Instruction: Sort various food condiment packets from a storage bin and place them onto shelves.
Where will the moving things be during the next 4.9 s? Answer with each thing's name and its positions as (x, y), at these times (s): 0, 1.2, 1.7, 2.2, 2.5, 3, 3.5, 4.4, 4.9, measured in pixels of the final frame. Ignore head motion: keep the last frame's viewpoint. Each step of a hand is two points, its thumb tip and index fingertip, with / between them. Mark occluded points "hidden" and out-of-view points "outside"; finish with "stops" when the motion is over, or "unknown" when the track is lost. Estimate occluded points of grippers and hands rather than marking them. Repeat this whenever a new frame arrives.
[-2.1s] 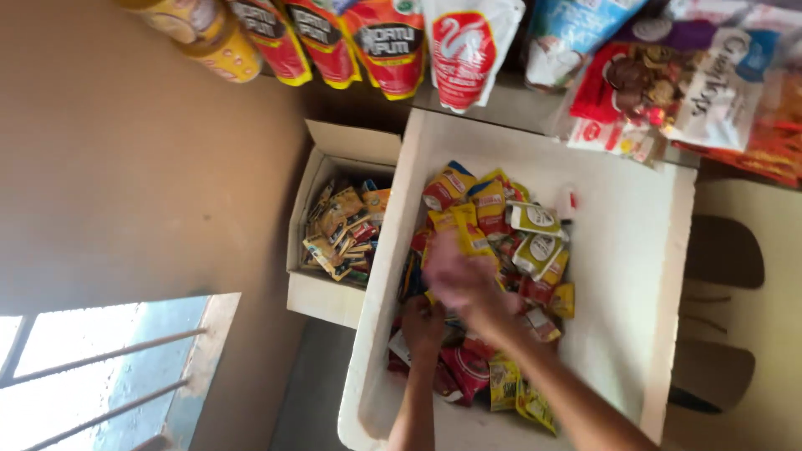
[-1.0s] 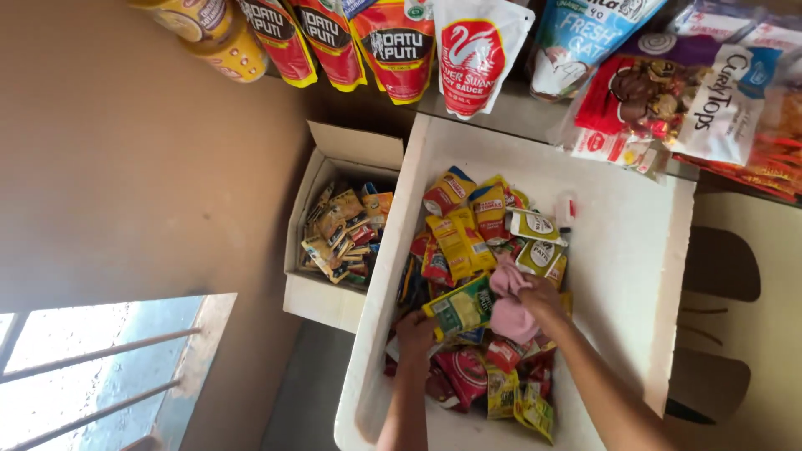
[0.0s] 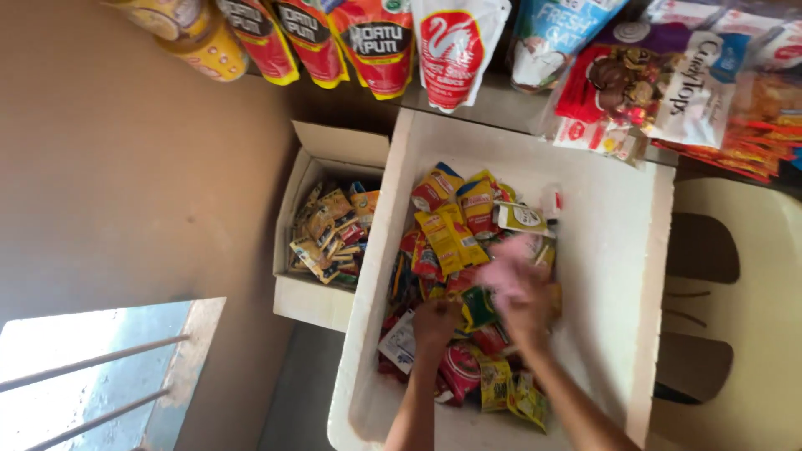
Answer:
pink cloth: (511, 269) (531, 280) (538, 296) stops
green Datu Puti pouch: (476, 307) (465, 296) (505, 265) (568, 85) (533, 74) (523, 72) (523, 72) (527, 50) (513, 41)
left hand: (454, 303)/(450, 306) (449, 304)/(447, 305) (452, 291)/(455, 296) (494, 139)/(491, 119) (526, 150)/(519, 110) (531, 168)/(498, 116) (520, 170)/(492, 123) (511, 143)/(505, 96) (519, 137)/(511, 87)
right hand: (509, 287)/(506, 268) (502, 296)/(522, 264) (521, 275)/(517, 263) (593, 100)/(607, 78) (544, 84)/(549, 95) (582, 167)/(606, 103) (596, 150)/(636, 80) (550, 76)/(563, 75) (528, 65)/(545, 59)

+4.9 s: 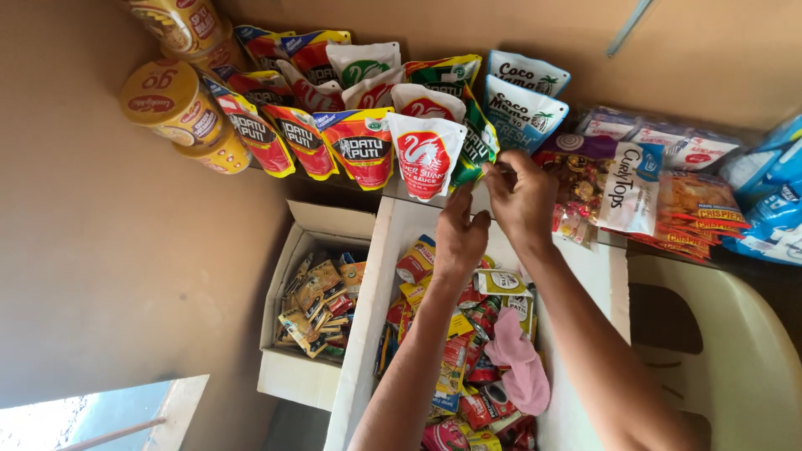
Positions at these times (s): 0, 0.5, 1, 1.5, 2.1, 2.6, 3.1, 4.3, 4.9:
pink cloth: (519, 363) (519, 363) (519, 363) (519, 363) (519, 363) (519, 363) (519, 363) (519, 363) (503, 345)
green Datu Puti pouch: (474, 144) (470, 161) stops
yellow Mang Tomas sauce pouch: (450, 373) (450, 373) (450, 373) (450, 373) (440, 361) (486, 358) (466, 322) stops
yellow packet with white picture: (434, 313) (434, 313) (433, 311) (469, 300) (458, 277) stops
strip of yellow-green sachets: hidden hidden hidden hidden hidden (461, 379) (454, 384) (470, 419) (470, 419)
small white sachet: (384, 410) (384, 410) (384, 410) (384, 410) (384, 410) (384, 410) (409, 377) hidden hidden
left hand: (483, 218)/(474, 179) (438, 280)/(445, 262) (424, 361)/(415, 342) (432, 363)/(422, 337) (454, 400)/(441, 369) (482, 418)/(479, 379) (409, 389)/(395, 362) (440, 377)/(437, 366) (421, 383)/(416, 371)
right hand: (483, 165)/(496, 161) (494, 260)/(489, 253) (441, 365)/(442, 316) (487, 310)/(485, 308) (458, 366)/(472, 341) (500, 336)/(500, 315) (458, 399)/(455, 360) (482, 371)/(488, 370) (501, 367)/(497, 340)

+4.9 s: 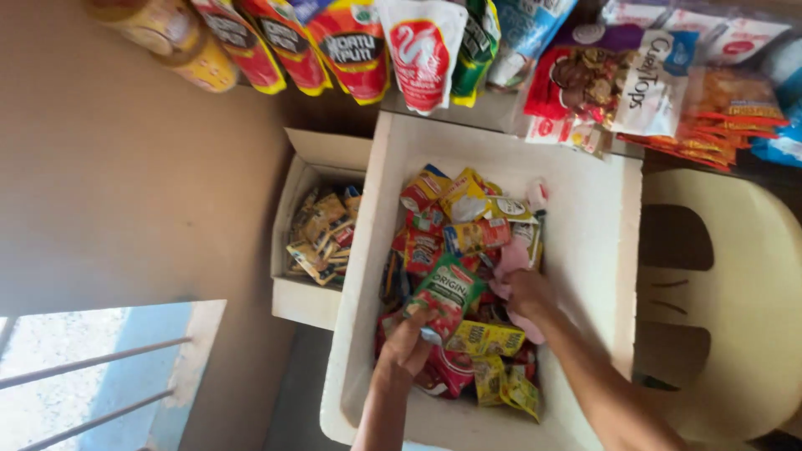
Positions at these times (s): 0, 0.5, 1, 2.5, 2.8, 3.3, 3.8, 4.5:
pink cloth: (514, 273) (464, 362) (454, 366) (528, 428) (500, 376) (533, 363) stops
green Del Monte tomato sauce pouch: (445, 298) (471, 259) (424, 346) (492, 346) (460, 337) (468, 201) (520, 108) (515, 83)
left hand: (431, 308)/(427, 298) (453, 331)/(452, 301) (443, 349)/(456, 313) (460, 342)/(462, 292) (460, 326)/(468, 321) (451, 234)/(433, 183) (516, 182)/(470, 117) (527, 176)/(477, 115)
right hand: (510, 295)/(507, 270) (456, 300)/(443, 288) (473, 308)/(465, 292) (486, 382)/(487, 329) (486, 400)/(497, 359) (505, 189)/(493, 184) (556, 84)/(549, 76) (594, 87)/(624, 45)

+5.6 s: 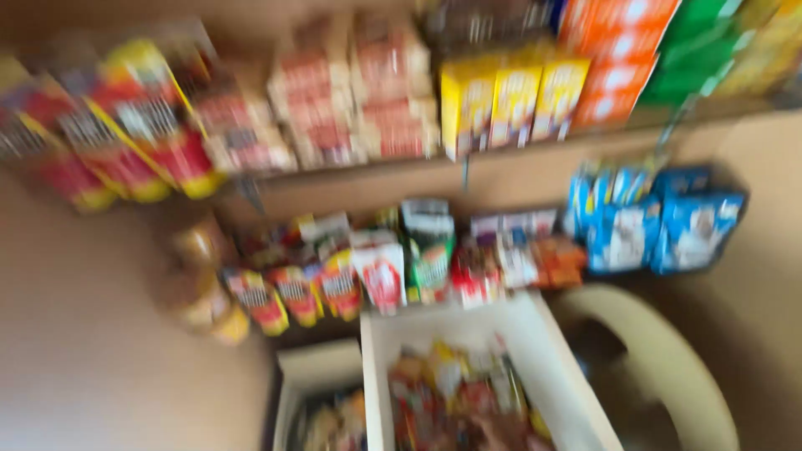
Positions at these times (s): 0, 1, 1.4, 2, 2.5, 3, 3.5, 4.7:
pink cloth: (524, 449) (524, 449) (524, 449) (493, 422) outside outside outside outside
strip of yellow-green sachets: hidden (467, 412) (454, 379) (454, 379) (454, 379) (452, 379) (442, 411) (456, 394)
pinkish-red pouch with round logo: hidden outside (437, 429) (451, 437) (451, 437) (451, 437) (451, 437) hidden
right hand: (470, 443)/(458, 425) (496, 430)/(494, 426) outside/(501, 443) (514, 426)/(497, 408) outside (466, 389)/(474, 365) (479, 404)/(473, 395) outside

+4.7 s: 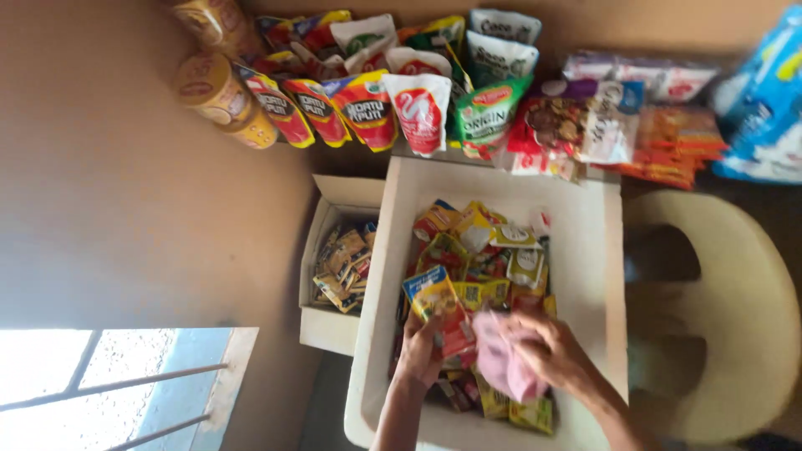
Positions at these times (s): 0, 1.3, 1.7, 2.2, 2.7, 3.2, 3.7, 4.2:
pink cloth: (505, 355) (451, 406) (474, 389) hidden hidden hidden hidden hidden
yellow Mang Tomas sauce pouch: (440, 311) (431, 308) (432, 319) (490, 267) (644, 127) hidden hidden hidden
left hand: (436, 313)/(442, 299) (410, 297)/(436, 291) (425, 332)/(427, 306) unknown
right hand: (508, 361)/(495, 352) (436, 396)/(432, 374) (470, 396)/(479, 366) unknown

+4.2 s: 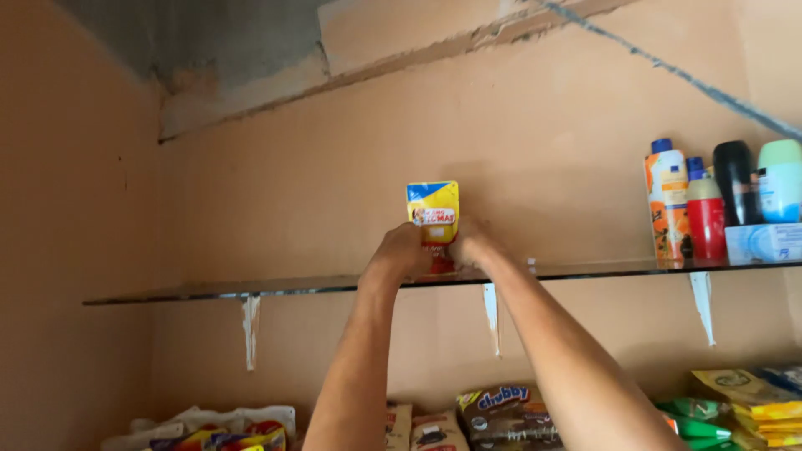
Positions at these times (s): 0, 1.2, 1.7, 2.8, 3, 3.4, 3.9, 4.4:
left hand: (422, 259)/(417, 239) (430, 278)/(425, 273) (428, 280)/(425, 276) (435, 275)/(426, 273) (436, 274)/(429, 273) (437, 239)/(434, 221) outside outside
right hand: (450, 262)/(448, 250) (452, 265)/(446, 255) (447, 272)/(445, 257) (441, 279)/(443, 266) (441, 280)/(446, 267) (459, 230)/(455, 229) outside outside

